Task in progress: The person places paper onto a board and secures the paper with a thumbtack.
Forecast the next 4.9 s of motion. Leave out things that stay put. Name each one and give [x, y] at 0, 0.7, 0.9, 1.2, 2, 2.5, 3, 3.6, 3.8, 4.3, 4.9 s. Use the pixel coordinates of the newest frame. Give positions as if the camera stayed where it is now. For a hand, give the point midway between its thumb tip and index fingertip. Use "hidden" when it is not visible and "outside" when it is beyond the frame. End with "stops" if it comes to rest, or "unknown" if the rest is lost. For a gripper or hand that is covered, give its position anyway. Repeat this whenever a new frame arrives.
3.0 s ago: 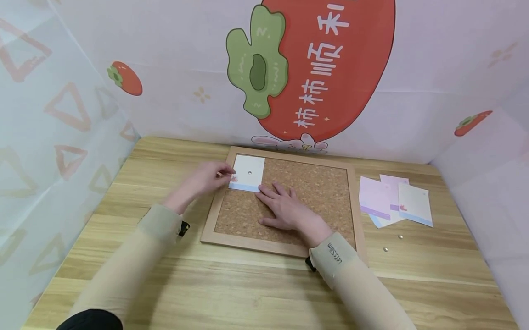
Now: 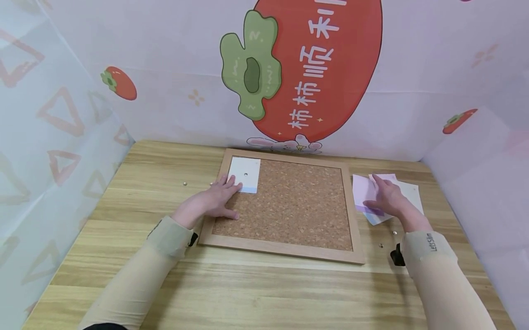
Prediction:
pink note paper with purple strip: [367, 193] [367, 192] [371, 188] [375, 184] [375, 173] [346, 172] [315, 177] [297, 178] [292, 179] [284, 177] [276, 177]
pink note paper with purple strip: [387, 180] [387, 198] [387, 202] [386, 209] [375, 193] stops
right hand: [367, 189] [371, 185] [378, 178] [385, 175] [382, 167] [353, 168] [321, 173] [303, 174] [298, 176] [290, 174] [282, 173]

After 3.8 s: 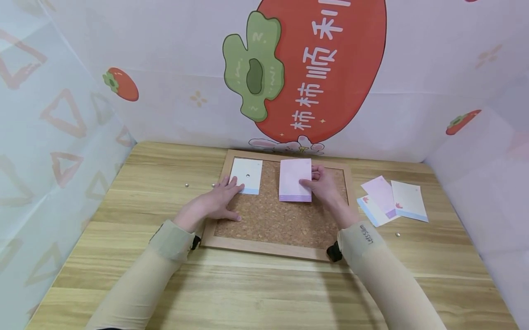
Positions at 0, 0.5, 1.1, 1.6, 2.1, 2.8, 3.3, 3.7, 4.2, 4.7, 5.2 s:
pink note paper with purple strip: [295, 181] [287, 179] [278, 179] [277, 179] [276, 180] hidden hidden [276, 179] stops
right hand: [301, 177] [292, 175] [284, 175] [282, 175] [274, 187] unknown

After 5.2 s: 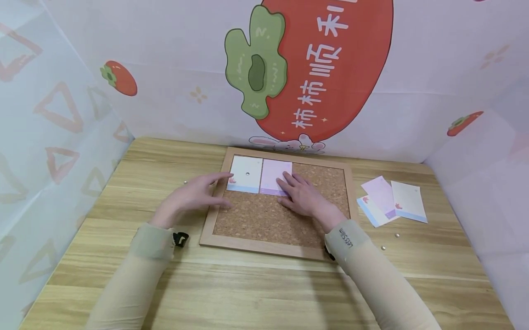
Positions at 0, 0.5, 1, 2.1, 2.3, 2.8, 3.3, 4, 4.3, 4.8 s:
metal thumbtack: [185, 182] [185, 182] [185, 182] [186, 182] [186, 181] [186, 183] [187, 184] [201, 182] [211, 181] [222, 180]
left hand: [226, 188] [196, 174] [182, 180] [181, 183] [181, 183] [181, 184] [182, 184] [196, 182] [203, 183] [215, 182]

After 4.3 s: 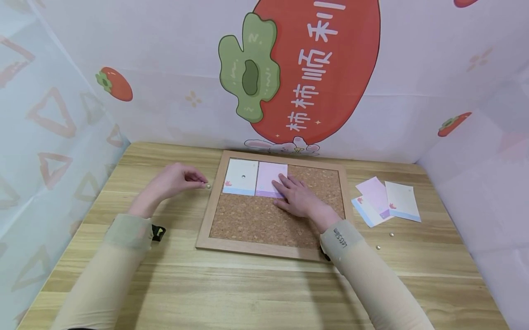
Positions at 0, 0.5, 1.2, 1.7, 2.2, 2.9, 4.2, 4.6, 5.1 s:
metal thumbtack: [207, 184] [218, 183] [225, 186] [234, 187] [239, 187] [251, 182] [265, 180] stops
left hand: [199, 185] [211, 185] [217, 191] [226, 191] [232, 191] [246, 185] [261, 180] stops

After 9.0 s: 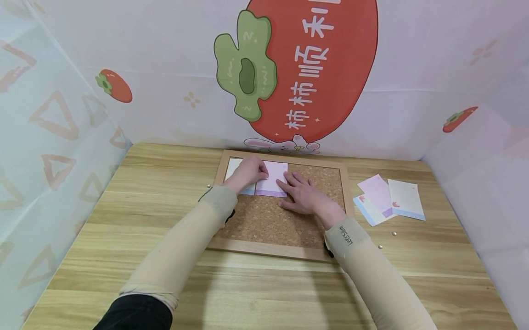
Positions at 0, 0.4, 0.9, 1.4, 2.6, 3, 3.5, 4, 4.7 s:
left hand: [263, 176] [263, 176] [262, 176] [263, 177] [262, 182] [261, 196] [255, 204] stops

